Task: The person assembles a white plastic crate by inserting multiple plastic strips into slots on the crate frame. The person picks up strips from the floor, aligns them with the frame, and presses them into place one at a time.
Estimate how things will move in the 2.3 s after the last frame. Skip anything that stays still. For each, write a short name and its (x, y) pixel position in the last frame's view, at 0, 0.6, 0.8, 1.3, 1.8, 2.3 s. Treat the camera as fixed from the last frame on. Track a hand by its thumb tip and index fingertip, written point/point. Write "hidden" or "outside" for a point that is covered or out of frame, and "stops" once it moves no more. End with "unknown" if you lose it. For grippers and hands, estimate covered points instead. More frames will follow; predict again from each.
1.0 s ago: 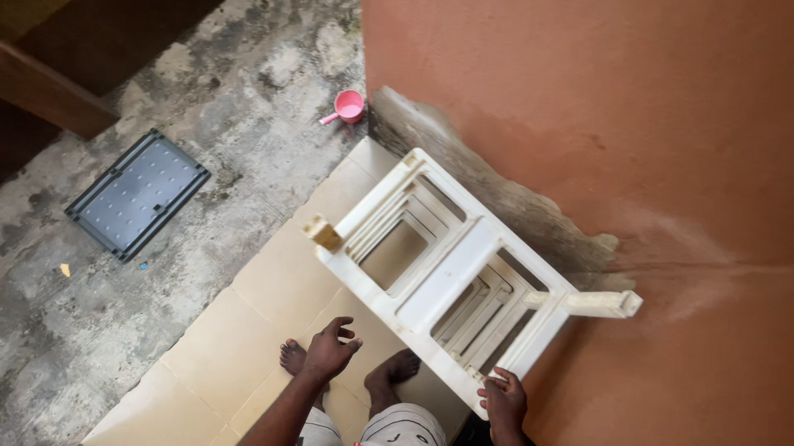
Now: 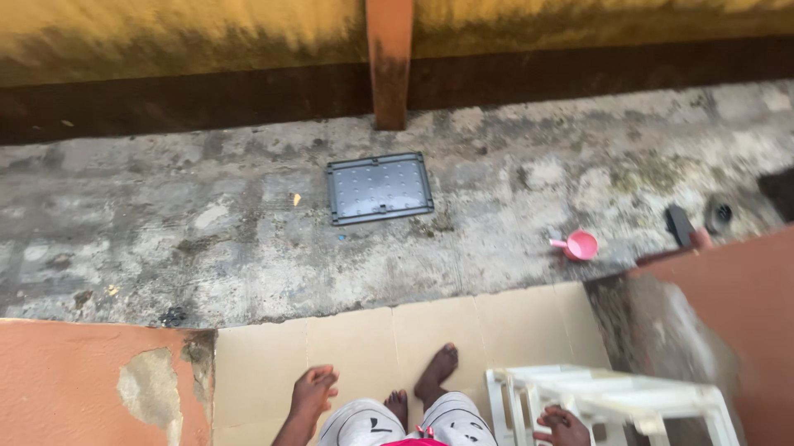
grey dimpled plastic panel: (380, 188) (380, 188) (380, 188) (380, 188) (380, 188) (396, 168)
left hand: (340, 372)/(334, 369) (335, 336)/(326, 334) (363, 319)/(357, 317) (401, 295)/(396, 291) (372, 318)/(367, 314) (388, 317)/(371, 307)
right hand: (535, 397)/(538, 392) (514, 307)/(514, 307) (503, 280)/(503, 280) (466, 259)/(467, 258) (431, 220)/(433, 215) (432, 209)/(431, 208)

